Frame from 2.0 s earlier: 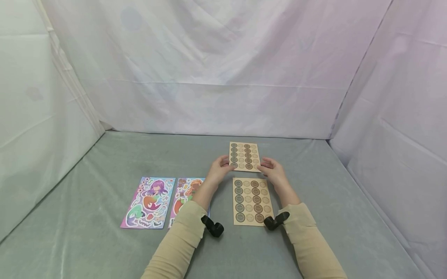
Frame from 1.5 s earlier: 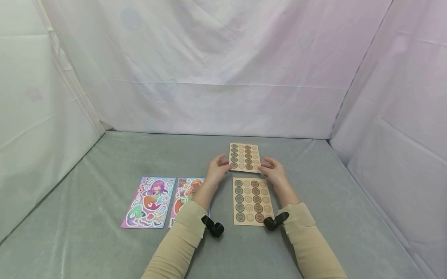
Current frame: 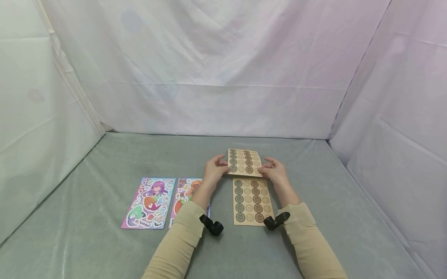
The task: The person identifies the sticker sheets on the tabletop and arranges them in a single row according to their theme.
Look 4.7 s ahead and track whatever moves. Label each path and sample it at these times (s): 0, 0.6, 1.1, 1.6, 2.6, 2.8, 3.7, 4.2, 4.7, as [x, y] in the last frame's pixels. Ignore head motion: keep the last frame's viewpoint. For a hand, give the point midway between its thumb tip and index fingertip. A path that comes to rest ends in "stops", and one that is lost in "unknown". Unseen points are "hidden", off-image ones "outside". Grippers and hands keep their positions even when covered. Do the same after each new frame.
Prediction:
brown sheet of round stickers: [244, 161] [246, 158] [247, 156] [248, 155] [251, 151] [253, 151] [259, 155] [265, 159] [270, 161]
left hand: [227, 163] [229, 160] [229, 157] [230, 154] [233, 151] [235, 151] [242, 154] [247, 157] [252, 160]
right hand: [263, 164] [265, 161] [265, 159] [265, 157] [269, 154] [271, 154] [279, 154] [283, 158] [289, 161]

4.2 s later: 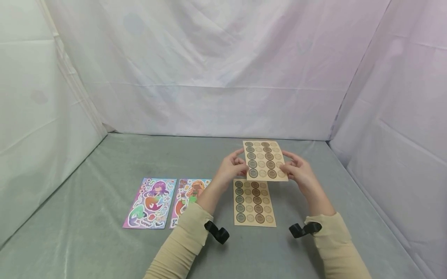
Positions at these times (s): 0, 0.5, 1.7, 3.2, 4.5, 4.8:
brown sheet of round stickers: [265, 160] [270, 162] [283, 174] [291, 185] [293, 194] [292, 197]
left hand: [247, 158] [252, 160] [265, 173] [273, 183] [276, 192] [276, 194]
right hand: [283, 159] [289, 162] [301, 173] [308, 180] [309, 190] [309, 192]

